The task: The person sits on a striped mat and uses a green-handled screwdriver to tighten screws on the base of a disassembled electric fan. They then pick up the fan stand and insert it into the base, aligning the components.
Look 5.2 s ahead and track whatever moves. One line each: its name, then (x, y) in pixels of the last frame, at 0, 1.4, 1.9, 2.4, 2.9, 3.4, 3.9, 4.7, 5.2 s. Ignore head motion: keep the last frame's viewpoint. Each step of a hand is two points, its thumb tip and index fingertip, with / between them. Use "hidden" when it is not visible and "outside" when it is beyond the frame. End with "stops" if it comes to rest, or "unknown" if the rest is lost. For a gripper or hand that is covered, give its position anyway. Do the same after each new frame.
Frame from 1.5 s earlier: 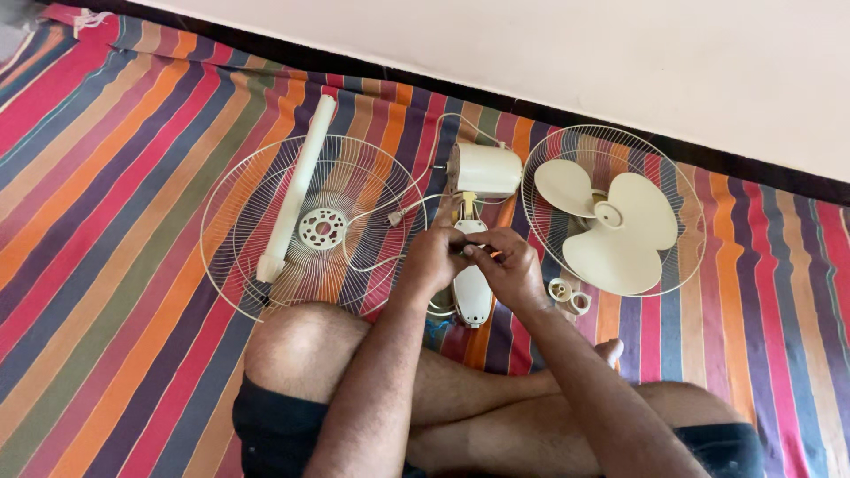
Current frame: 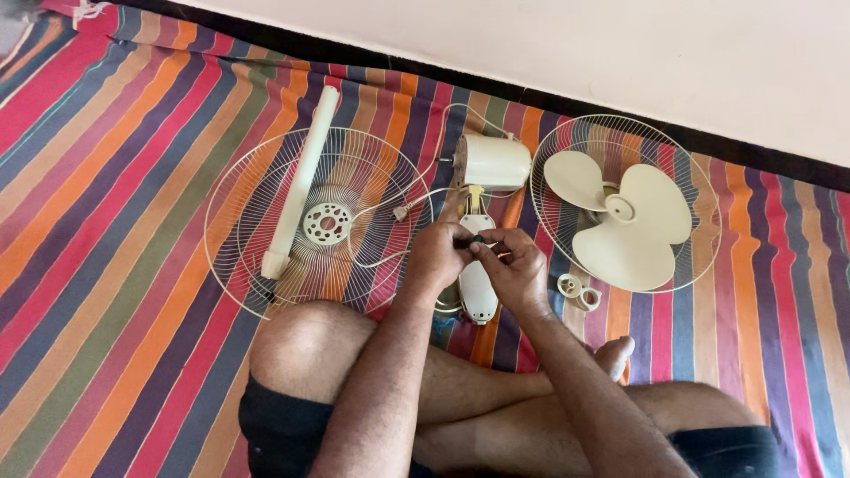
left hand: (480, 250)/(472, 241) (459, 268)/(465, 257) (467, 264)/(467, 256) (473, 256)/(471, 251) (468, 245)/(472, 244) (478, 260)/(475, 245) (487, 251)/(483, 242) (478, 249)/(474, 241) (477, 251)/(473, 240)
right hand: (475, 246)/(482, 237) (486, 242)/(488, 227) (483, 241)/(493, 232) (479, 243)/(486, 230) (481, 247)/(481, 230) (480, 248)/(486, 233) (482, 245)/(483, 229) (469, 284)/(505, 231) (475, 288)/(494, 272)

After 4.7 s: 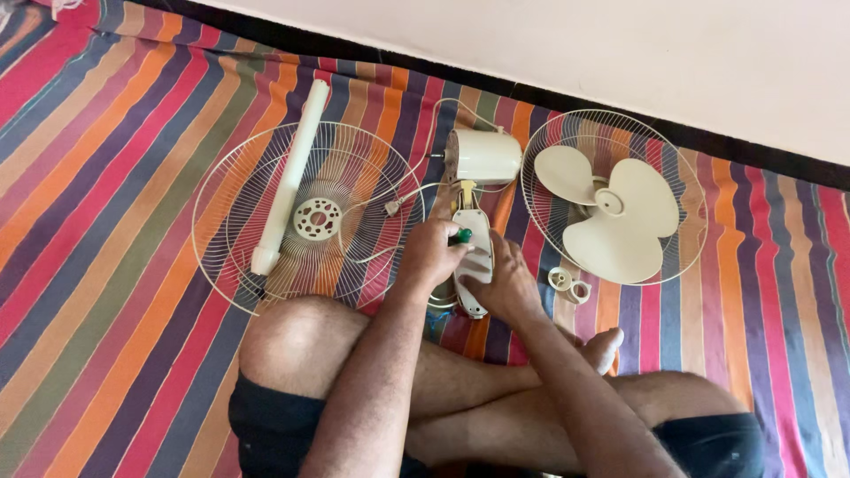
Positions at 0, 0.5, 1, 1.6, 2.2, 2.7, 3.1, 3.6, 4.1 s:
right hand: (464, 282)/(499, 229) (469, 286)/(488, 270) (491, 272)/(506, 252) (475, 239)/(471, 225) (472, 239)/(476, 225) (467, 242)/(469, 228) (469, 241)/(474, 227) (470, 242)/(474, 230) (469, 240)/(467, 226)

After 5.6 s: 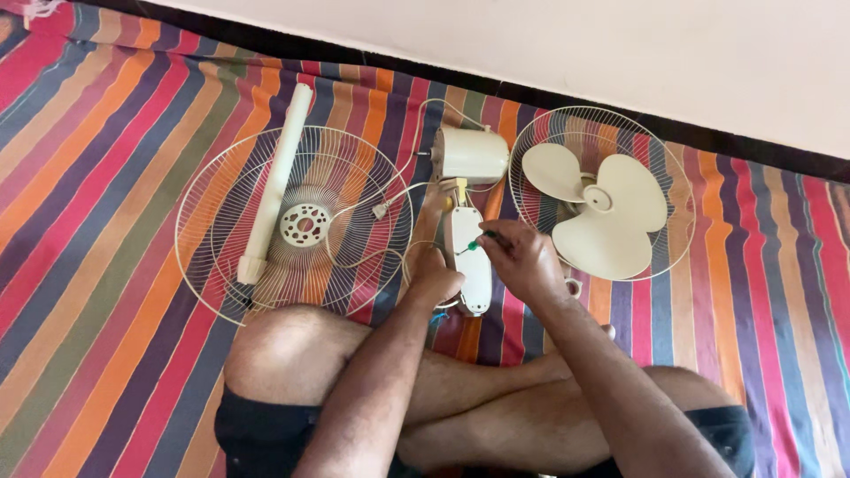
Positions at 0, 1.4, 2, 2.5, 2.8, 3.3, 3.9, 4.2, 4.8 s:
left hand: (460, 275)/(452, 255) (453, 273)/(436, 240) (454, 243)/(460, 237) (473, 252)/(475, 240) (472, 249)/(476, 237) (465, 244)/(471, 235) (467, 246)/(469, 237) (462, 241)/(471, 236) (471, 251)/(472, 237)
right hand: (481, 243)/(486, 227) (478, 239)/(472, 210) (476, 244)/(476, 227) (468, 241)/(480, 223) (476, 237)/(481, 213) (472, 235)/(481, 224) (475, 236)/(477, 218) (471, 237)/(478, 224) (467, 242)/(481, 225)

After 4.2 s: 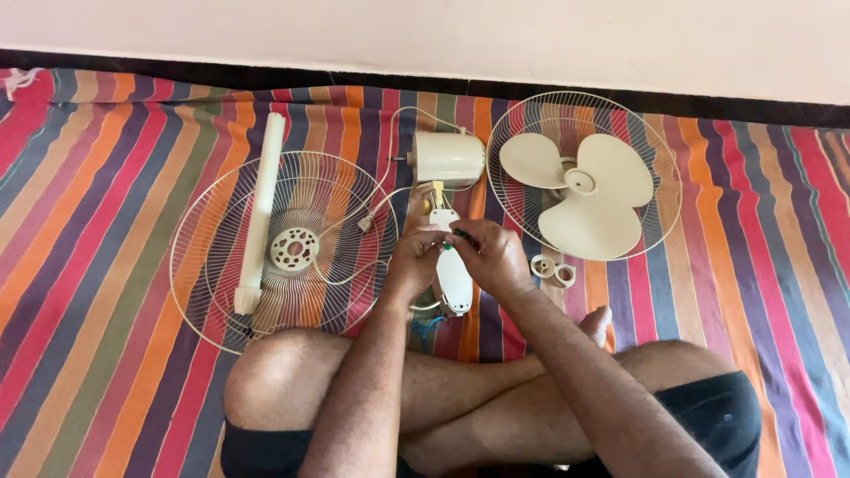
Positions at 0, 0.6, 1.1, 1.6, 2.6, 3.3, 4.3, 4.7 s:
left hand: (445, 242)/(453, 235) (454, 250)/(454, 236) (443, 246)/(453, 236) (452, 251)/(449, 239) (433, 255)/(443, 237) (429, 258)/(440, 242) stops
right hand: (450, 237)/(456, 223) (446, 243)/(458, 224) (450, 240)/(453, 227) (446, 239)/(462, 230) (450, 239)/(457, 230) (458, 247)/(453, 229) (452, 242)/(463, 241) (459, 244)/(467, 235)

